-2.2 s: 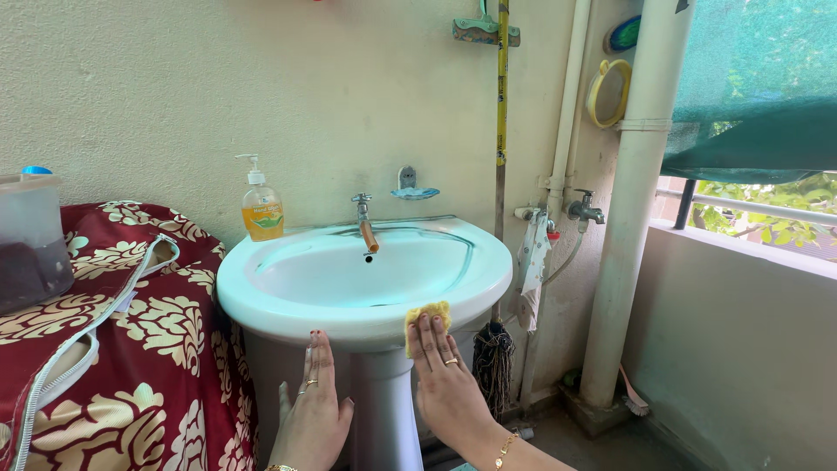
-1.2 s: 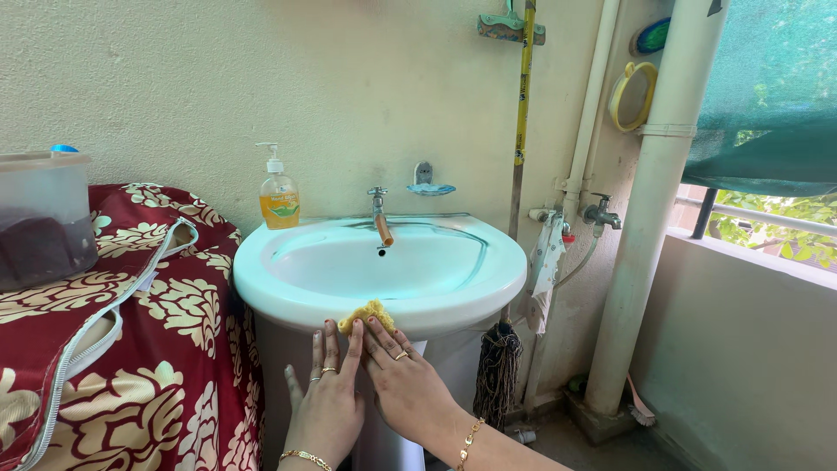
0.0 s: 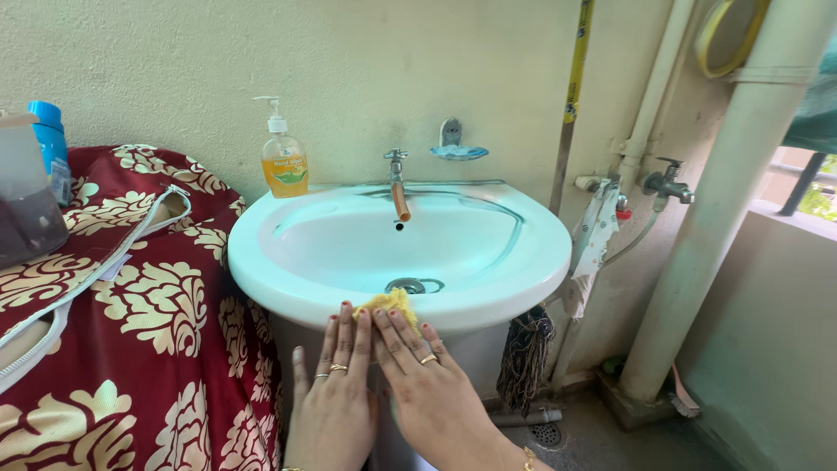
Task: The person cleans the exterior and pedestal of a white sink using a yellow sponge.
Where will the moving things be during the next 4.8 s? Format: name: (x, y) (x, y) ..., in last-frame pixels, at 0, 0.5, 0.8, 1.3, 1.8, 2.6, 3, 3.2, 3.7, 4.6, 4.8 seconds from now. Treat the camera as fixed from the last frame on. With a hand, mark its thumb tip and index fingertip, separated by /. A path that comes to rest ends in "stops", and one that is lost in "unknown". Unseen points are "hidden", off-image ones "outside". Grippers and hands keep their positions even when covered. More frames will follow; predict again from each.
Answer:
yellow sponge: (388, 310) (408, 298) (410, 295) (418, 298) (434, 294) (424, 294) (423, 290) (428, 290) (446, 297) (368, 292) (370, 284)
left hand: (369, 386)/(361, 309) (388, 375)/(384, 294) (392, 373)/(382, 293) (389, 359)/(391, 292) (436, 345)/(410, 284) (406, 347)/(395, 285) (406, 355)/(396, 288) (410, 351)/(405, 285) (409, 357)/(413, 282) (355, 363)/(352, 295) (374, 347)/(366, 283)
right hand: (399, 385)/(378, 330) (403, 377)/(397, 313) (412, 372)/(404, 307) (419, 359)/(413, 301) (435, 364)/(431, 298) (423, 360)/(402, 297) (422, 352)/(402, 293) (431, 352)/(413, 289) (434, 360)/(425, 285) (385, 356)/(368, 292) (399, 347)/(383, 284)

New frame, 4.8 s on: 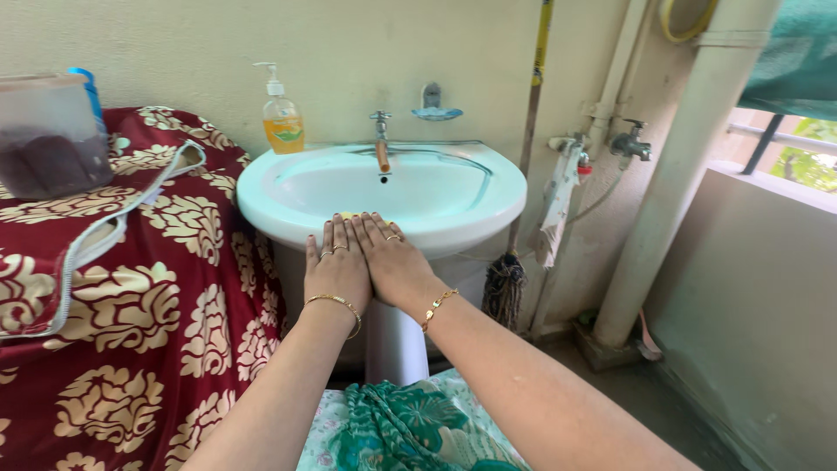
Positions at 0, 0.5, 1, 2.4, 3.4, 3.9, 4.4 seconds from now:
yellow sponge: (349, 218) (339, 223) (330, 227) (383, 233) (364, 236) (365, 236) (358, 240)
left hand: (353, 260)/(347, 219) (376, 265)/(364, 219) (335, 274)/(320, 226) (381, 270)/(380, 229) (359, 288)/(359, 239) (359, 293)/(361, 240) (365, 291)/(355, 242)
right hand: (370, 260)/(358, 219) (386, 287)/(378, 223) (346, 267)/(335, 225) (402, 278)/(394, 230) (380, 281)/(371, 237) (388, 281)/(373, 237) (393, 293)/(373, 246)

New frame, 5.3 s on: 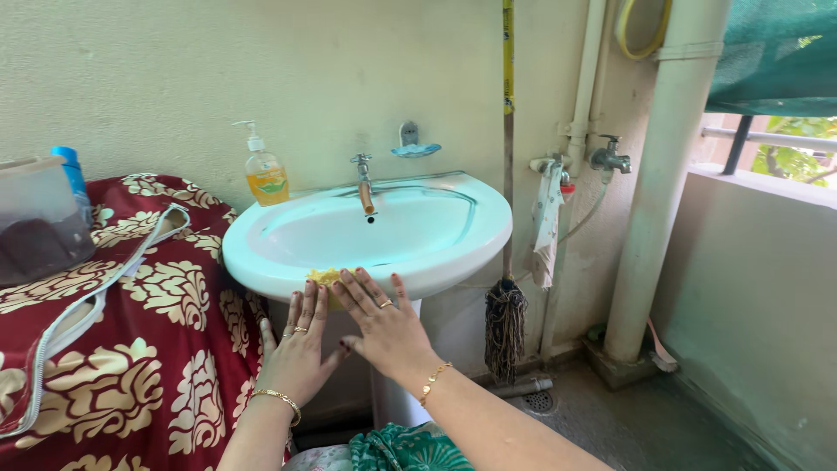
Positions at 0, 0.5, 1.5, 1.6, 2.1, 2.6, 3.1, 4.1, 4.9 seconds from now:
yellow sponge: (327, 284) (368, 280) (322, 279) (327, 281) (382, 284) (403, 280) (373, 282) (384, 282) (386, 281)
left hand: (341, 353)/(320, 289) (392, 323)/(357, 271) (342, 324)/(309, 271) (348, 326)/(312, 272) (408, 340)/(370, 282) (418, 322)/(394, 268) (380, 320)/(360, 274) (410, 324)/(373, 276) (366, 331)/(373, 280)
right hand: (351, 339)/(336, 286) (379, 321)/(371, 277) (338, 323)/(323, 274) (346, 325)/(327, 276) (409, 319)/(389, 278) (423, 320)/(407, 271) (392, 322)/(380, 272) (403, 323)/(389, 269) (415, 315)/(396, 268)

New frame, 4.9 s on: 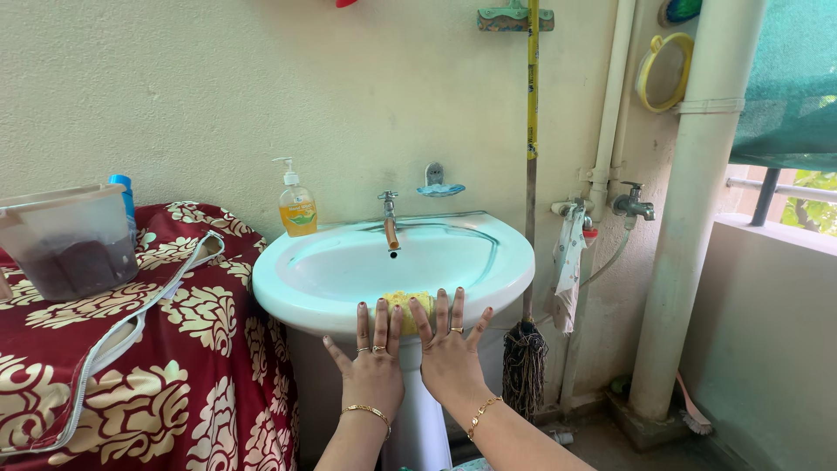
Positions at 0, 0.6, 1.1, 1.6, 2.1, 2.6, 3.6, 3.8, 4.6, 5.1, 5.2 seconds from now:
yellow sponge: (407, 311) (362, 309) (349, 299) (350, 293) (358, 302) (406, 300) (358, 305) (367, 303) (404, 301) (398, 303) (397, 303)
left hand: (385, 360)/(394, 309) (346, 352)/(347, 304) (344, 351)/(337, 295) (342, 328)/(326, 274) (353, 346)/(339, 296) (409, 344)/(402, 293) (353, 348)/(351, 296) (377, 344)/(359, 294) (425, 348)/(398, 293) (409, 336)/(394, 295) (409, 337)/(392, 297)
right hand: (434, 347)/(417, 299) (392, 344)/(368, 294) (395, 351)/(412, 291) (393, 230)/(395, 190) (394, 350)/(363, 304) (434, 329)/(418, 289) (389, 343)/(365, 291) (402, 348)/(372, 294) (435, 348)/(411, 292) (413, 363)/(409, 295) (410, 359)/(408, 292)

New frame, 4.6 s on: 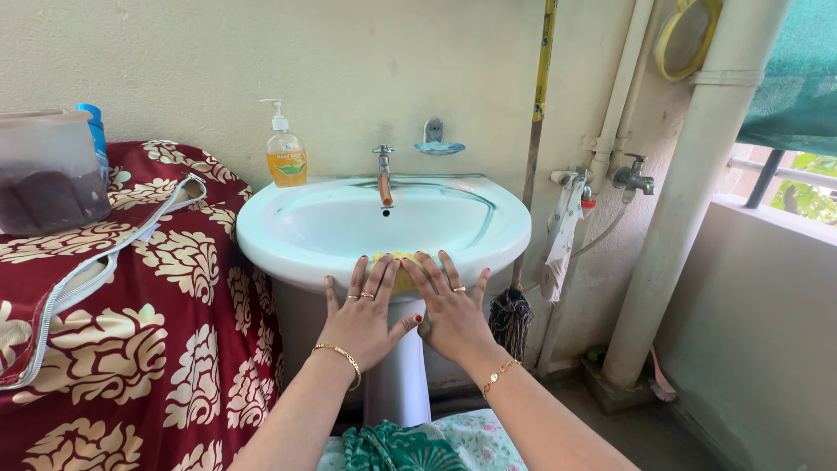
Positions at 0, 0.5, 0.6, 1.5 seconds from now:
yellow sponge: (398, 271) (392, 273) (390, 272) (371, 269)
left hand: (417, 320)/(392, 262) (402, 307)/(387, 264) (401, 308)/(386, 266) (395, 310)/(363, 260)
right hand: (427, 320)/(406, 262) (404, 334)/(403, 265) (401, 330)/(402, 261) (387, 313)/(372, 261)

